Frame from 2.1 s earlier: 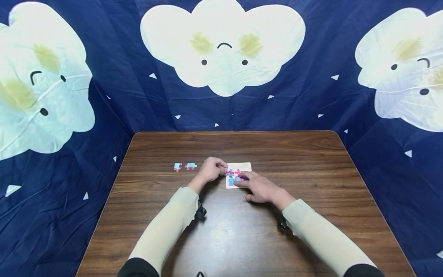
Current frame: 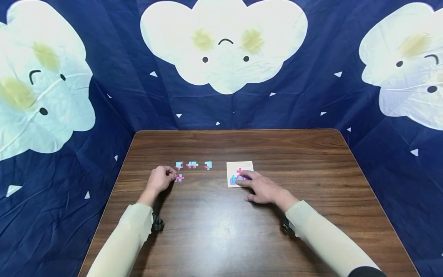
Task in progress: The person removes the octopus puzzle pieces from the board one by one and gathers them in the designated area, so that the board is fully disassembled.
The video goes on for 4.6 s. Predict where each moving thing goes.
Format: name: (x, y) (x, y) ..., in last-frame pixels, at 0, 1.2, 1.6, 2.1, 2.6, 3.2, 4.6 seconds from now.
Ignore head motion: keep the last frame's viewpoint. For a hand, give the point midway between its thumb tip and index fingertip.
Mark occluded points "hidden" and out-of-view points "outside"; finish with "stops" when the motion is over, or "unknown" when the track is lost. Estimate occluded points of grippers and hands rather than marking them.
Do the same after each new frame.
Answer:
left hand: (169, 175) (187, 169) (209, 167) (230, 171) (233, 172) (233, 173) (231, 169)

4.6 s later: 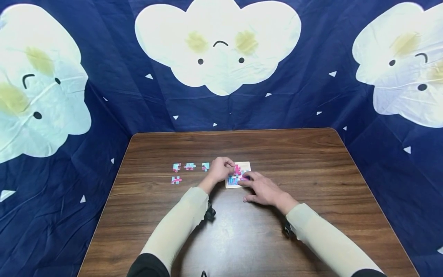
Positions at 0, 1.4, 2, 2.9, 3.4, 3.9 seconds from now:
bright pink puzzle piece: (237, 170) (193, 178) (190, 179) stops
left hand: (228, 169) (185, 175) (181, 177) (181, 176) (185, 173) (202, 168)

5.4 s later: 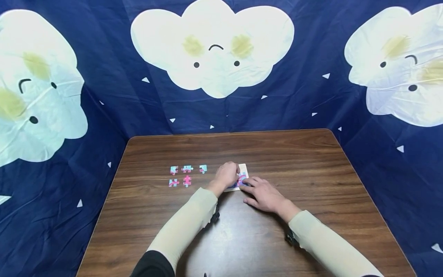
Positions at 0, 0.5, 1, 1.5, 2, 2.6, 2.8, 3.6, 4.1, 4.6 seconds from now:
lilac and pink puzzle piece: (242, 176) (242, 176) (242, 176) (243, 174) (239, 172) (224, 170) (217, 171) (205, 178) stops
left hand: (232, 176) (232, 175) (234, 173) (235, 171) (231, 170) (215, 169) (208, 169) (195, 176) stops

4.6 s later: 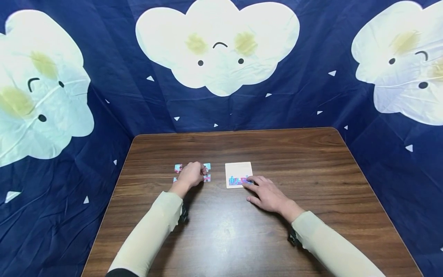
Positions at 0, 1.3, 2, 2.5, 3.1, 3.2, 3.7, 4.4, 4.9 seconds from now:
blue corner puzzle piece: (232, 181) (232, 181) (232, 182) (232, 182) (232, 181) (232, 181) (233, 181) (227, 178) (211, 181)
left hand: (197, 177) (222, 176) (226, 179) (226, 179) (226, 179) (226, 179) (225, 178) (219, 175) (200, 179)

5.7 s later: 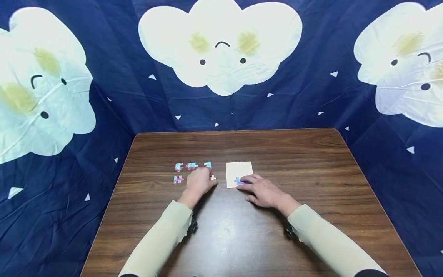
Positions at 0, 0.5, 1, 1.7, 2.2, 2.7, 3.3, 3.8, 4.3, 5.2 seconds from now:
blue corner puzzle piece: (213, 178) (213, 178) (210, 180) (190, 182) (177, 187) (175, 191) stops
left hand: (208, 181) (207, 181) (204, 179) (181, 182) (168, 189) (165, 193) (164, 194) (164, 193) (185, 179) (232, 177)

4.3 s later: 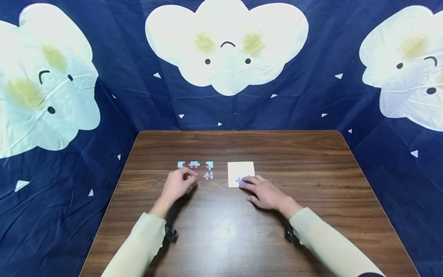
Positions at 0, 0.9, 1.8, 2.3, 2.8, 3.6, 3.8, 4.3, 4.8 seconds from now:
purple and blue puzzle piece: (240, 181) (240, 181) (243, 180) (244, 180) (243, 180) (244, 181) (243, 179) (237, 178) (222, 180)
left hand: (188, 178) (234, 177) (234, 182) (234, 181) (234, 180) (234, 179) (234, 178) (228, 176) (213, 178)

